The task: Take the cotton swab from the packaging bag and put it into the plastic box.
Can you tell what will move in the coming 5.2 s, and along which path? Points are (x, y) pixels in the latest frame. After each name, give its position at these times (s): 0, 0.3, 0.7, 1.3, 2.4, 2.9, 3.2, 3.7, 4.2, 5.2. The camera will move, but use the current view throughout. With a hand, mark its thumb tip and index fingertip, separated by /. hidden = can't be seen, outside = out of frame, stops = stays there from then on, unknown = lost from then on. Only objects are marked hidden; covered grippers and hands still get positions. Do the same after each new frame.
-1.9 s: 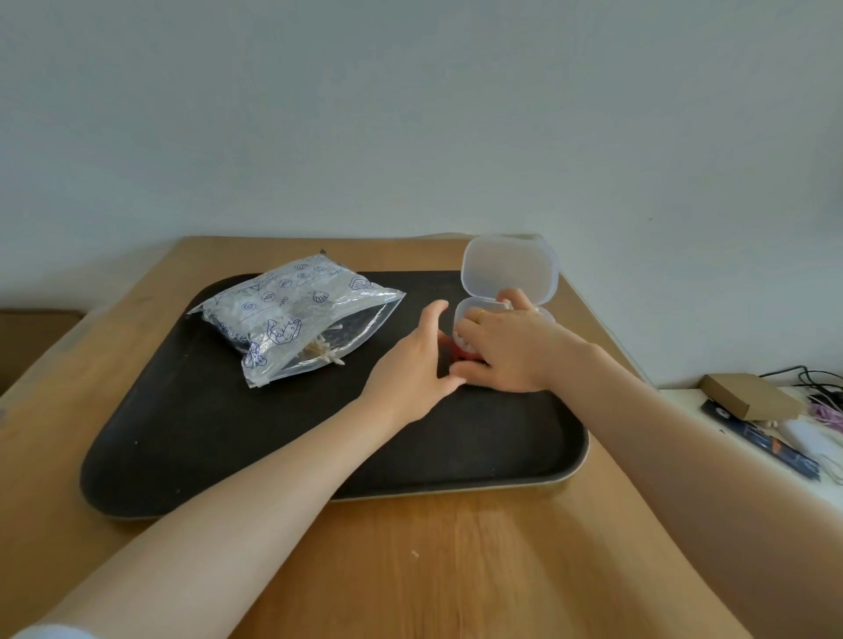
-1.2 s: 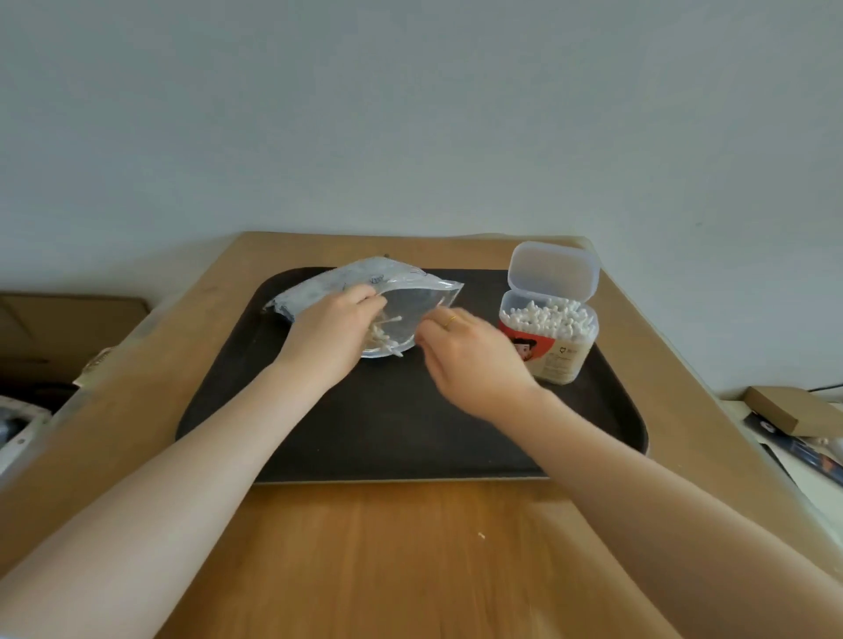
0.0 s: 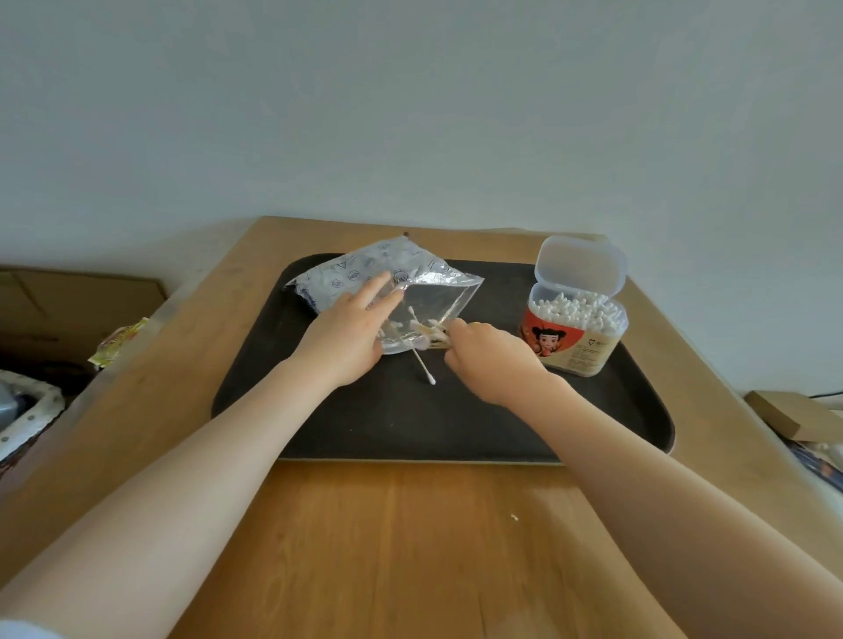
clear plastic box with red label: (574, 327) (574, 327) (574, 327) (574, 327) (574, 327) (574, 327) (574, 327) (574, 327) (574, 327) (576, 347)
bunch of cotton swabs: (435, 332) (474, 341) (486, 329) (475, 296) (497, 311) (489, 321) (479, 330) (511, 304) (524, 275) (581, 312)
left hand: (385, 335)/(403, 280) (461, 363)/(475, 292) (491, 336)/(492, 307) (510, 303)/(513, 296) (519, 317)/(516, 350) (498, 343)/(497, 349) (463, 280)/(492, 316) (503, 268)/(514, 293) (508, 237)/(506, 238) (569, 376)/(565, 317)
right hand: (448, 344)/(453, 344) (484, 343)/(492, 366) (495, 347)/(507, 362) (470, 322)/(455, 314) (552, 235)/(487, 246) (486, 292)/(494, 319) (497, 287)/(505, 311) (523, 276)/(518, 293) (544, 269)/(540, 269) (591, 307)/(585, 305)

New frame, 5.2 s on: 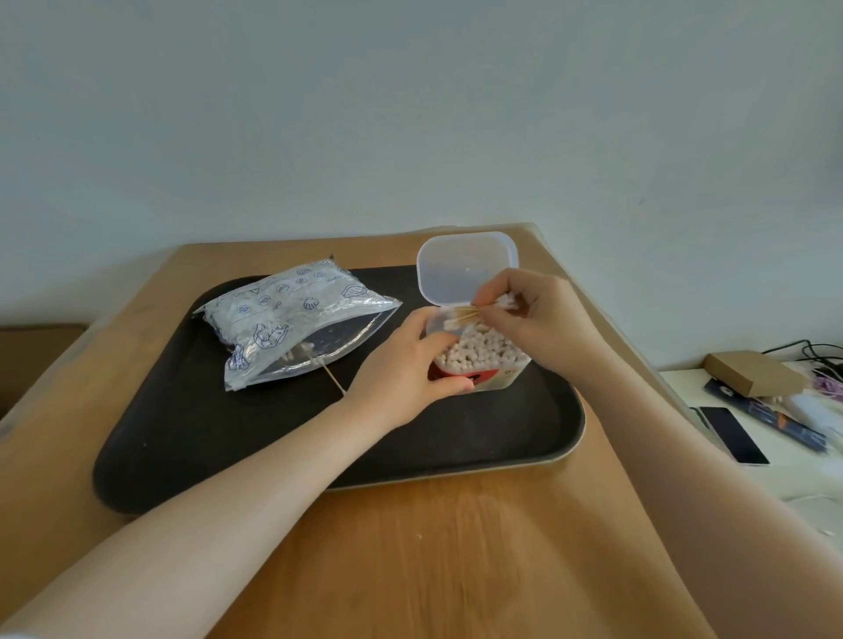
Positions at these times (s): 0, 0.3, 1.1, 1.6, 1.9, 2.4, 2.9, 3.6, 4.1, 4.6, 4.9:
silver foil packaging bag: (294, 320) (294, 320) (274, 304) (298, 312) (274, 324) (261, 315) (258, 309) (224, 322) stops
clear plastic box with red label: (481, 348) (471, 357) (465, 335) (481, 331) stops
bunch of cotton swabs: (477, 312) (458, 334) hidden hidden hidden hidden hidden hidden hidden hidden hidden
bunch of cotton swabs: hidden hidden hidden hidden hidden hidden hidden (353, 356) (362, 318) (327, 321) (329, 316)
left hand: (473, 378)/(468, 317) (471, 380)/(443, 321) (360, 338)/(351, 340) (248, 334)/(277, 293) (250, 340)/(249, 265) (255, 366)/(263, 290) (257, 349)/(259, 276) (357, 395)/(349, 305) (347, 315)/(290, 303) (356, 314)/(377, 315) (347, 309)/(366, 309)
right hand: (485, 306)/(479, 305) (467, 316)/(459, 320) (408, 315)/(419, 308) (297, 379)/(292, 347) (330, 402)/(313, 390) (262, 366)/(275, 339) (286, 347)/(283, 339) (379, 373)/(364, 384) (377, 338)/(366, 351) (340, 349)/(338, 328) (337, 343)/(373, 270)

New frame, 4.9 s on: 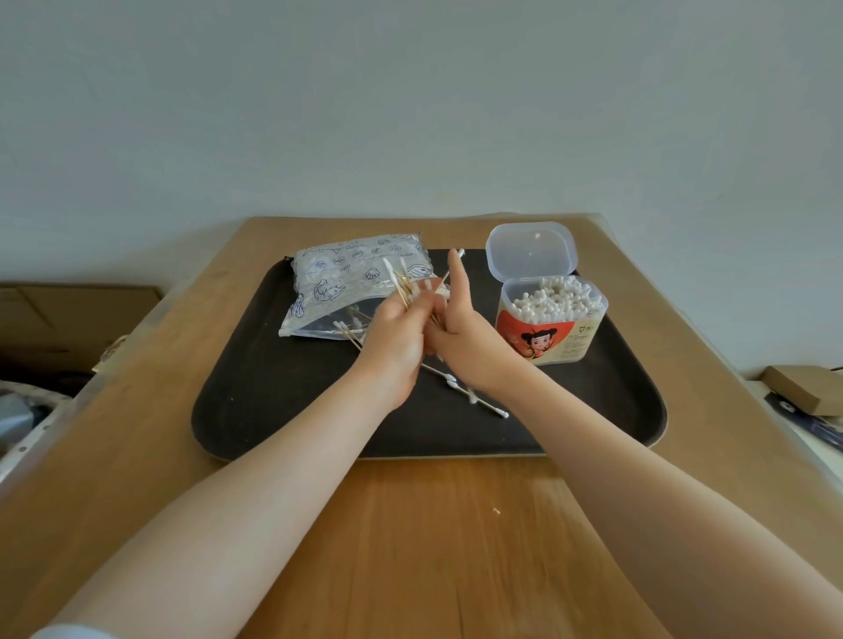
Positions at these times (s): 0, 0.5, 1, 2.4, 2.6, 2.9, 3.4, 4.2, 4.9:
bunch of cotton swabs: (411, 290) (391, 277) (393, 287) (449, 321) (448, 305) (447, 348) (449, 360) (450, 325) (478, 303)
left hand: (429, 284)/(448, 285) (396, 256)/(420, 253) (392, 271)/(412, 267) (472, 328)/(469, 300) (441, 301)/(443, 321) (444, 307)/(444, 354) (420, 265)/(475, 341) (415, 270)/(436, 304) (468, 263)/(482, 294)
right hand: (418, 318)/(456, 248) (423, 329)/(413, 347) (434, 307)/(410, 285) unknown

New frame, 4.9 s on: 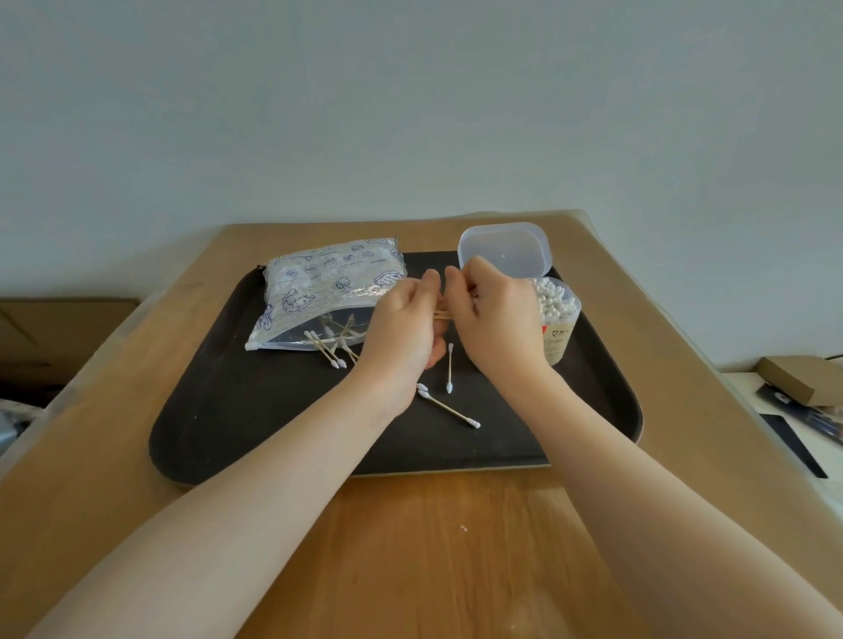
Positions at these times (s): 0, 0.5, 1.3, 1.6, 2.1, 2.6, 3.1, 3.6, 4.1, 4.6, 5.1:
silver foil packaging bag: (329, 291) (329, 291) (329, 291) (329, 291) (329, 291) (342, 287) (343, 195) (347, 219) (282, 274) stops
clear plastic box with red label: (545, 320) (545, 320) (534, 326) (527, 336) (518, 330) stops
bunch of cotton swabs: (443, 311) (482, 268) (508, 288) (485, 304) hidden hidden hidden hidden hidden hidden hidden
bunch of cotton swabs: hidden hidden hidden hidden hidden hidden (280, 362) (280, 362) (280, 362) (272, 381) (302, 346)
left hand: (431, 270)/(447, 302) (467, 232)/(479, 264) (530, 339)/(509, 300) (530, 342)/(478, 274) (469, 330)/(444, 282) (275, 266)/(272, 295) (267, 227)/(252, 183) (322, 261)/(291, 191) (262, 287)/(242, 278) (384, 410)/(332, 334) (356, 366)/(351, 348)
right hand: (446, 268)/(462, 300) (481, 249)/(496, 255) (506, 259)/(518, 269) (480, 280)/(503, 291) (451, 295)/(453, 262) (394, 270)/(410, 278) (411, 200)/(386, 249) (383, 198)/(369, 218) (354, 341)/(395, 326) (384, 375)/(399, 357) (409, 342)/(422, 351)

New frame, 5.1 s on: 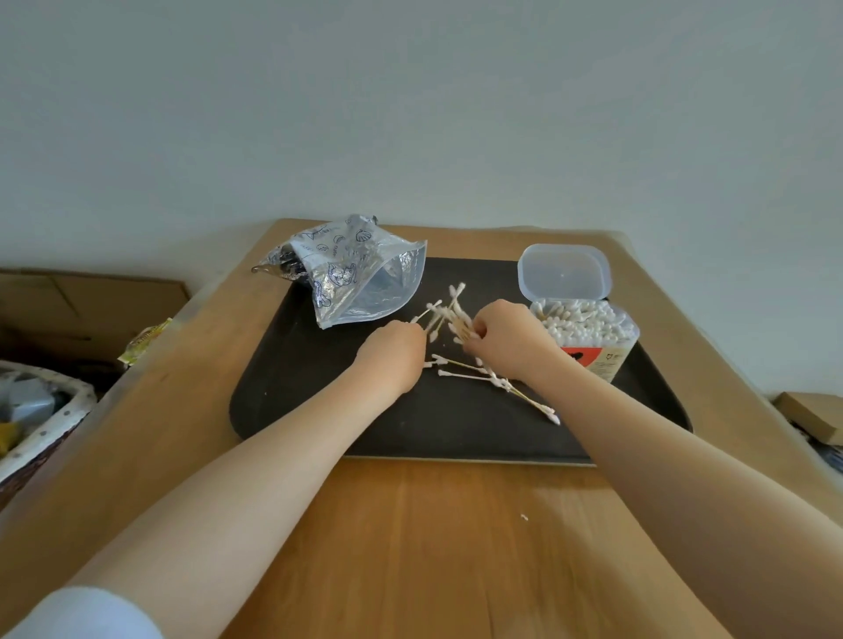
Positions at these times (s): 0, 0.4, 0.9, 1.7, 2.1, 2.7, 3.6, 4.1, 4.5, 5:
bunch of cotton swabs: (460, 320) (502, 335) (487, 345) (465, 314) (464, 286) (496, 329) (542, 321) (581, 273) (672, 227) (695, 238)
left hand: (410, 360)/(403, 343) (412, 352)/(408, 327) (454, 280)/(468, 312) (434, 273)/(458, 289) (450, 251)/(463, 272) (478, 312)/(480, 300) (448, 265)/(474, 300) (467, 273)/(488, 255) (554, 246)/(544, 255) (579, 352)/(555, 285)
right hand: (467, 340)/(481, 350) (470, 330)/(480, 349) (457, 353)/(473, 368) (445, 323)/(461, 307) (483, 302)/(432, 309) (455, 274)/(425, 285) (471, 290)/(472, 307) (511, 282)/(505, 287) (585, 260)/(579, 254) (588, 271)/(583, 269)

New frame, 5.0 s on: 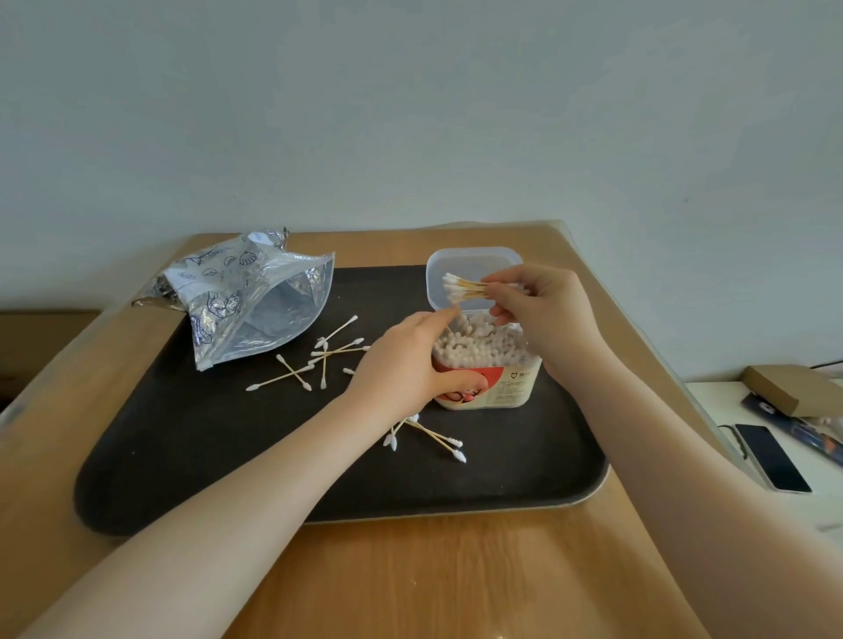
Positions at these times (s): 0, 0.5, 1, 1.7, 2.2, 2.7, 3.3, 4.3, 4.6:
silver foil packaging bag: (245, 295) (245, 295) (245, 295) (245, 295) (245, 295) (269, 284) (301, 281) (309, 280) (309, 280)
clear plastic box with red label: (486, 360) (490, 368) (496, 381) (487, 369) (492, 347) stops
bunch of cotton swabs: (477, 289) (481, 302) (484, 343) hidden hidden hidden hidden hidden hidden
small bunch of cotton swabs: (285, 374) (285, 374) (285, 374) (285, 374) (285, 374) (299, 371) (315, 367) (374, 396) (395, 392)
small bunch of cotton swabs: (333, 345) (333, 345) (333, 345) (333, 345) (333, 345) (333, 345) (333, 345) (363, 382) (373, 379)
left hand: (486, 374)/(462, 298) (488, 395)/(474, 312) (482, 419)/(456, 340) (474, 384)/(421, 289) (354, 354)/(359, 315) (317, 378)/(334, 326) (299, 360)/(293, 347) (370, 403)/(345, 359) (380, 398)/(358, 367)
right hand: (491, 282)/(481, 281) (500, 297)/(488, 294) (505, 330)/(492, 331) (423, 347)/(435, 328) (440, 330)/(433, 285) (426, 439)/(376, 381) (380, 395)/(364, 387) (395, 368)/(396, 367) (425, 363)/(428, 370)

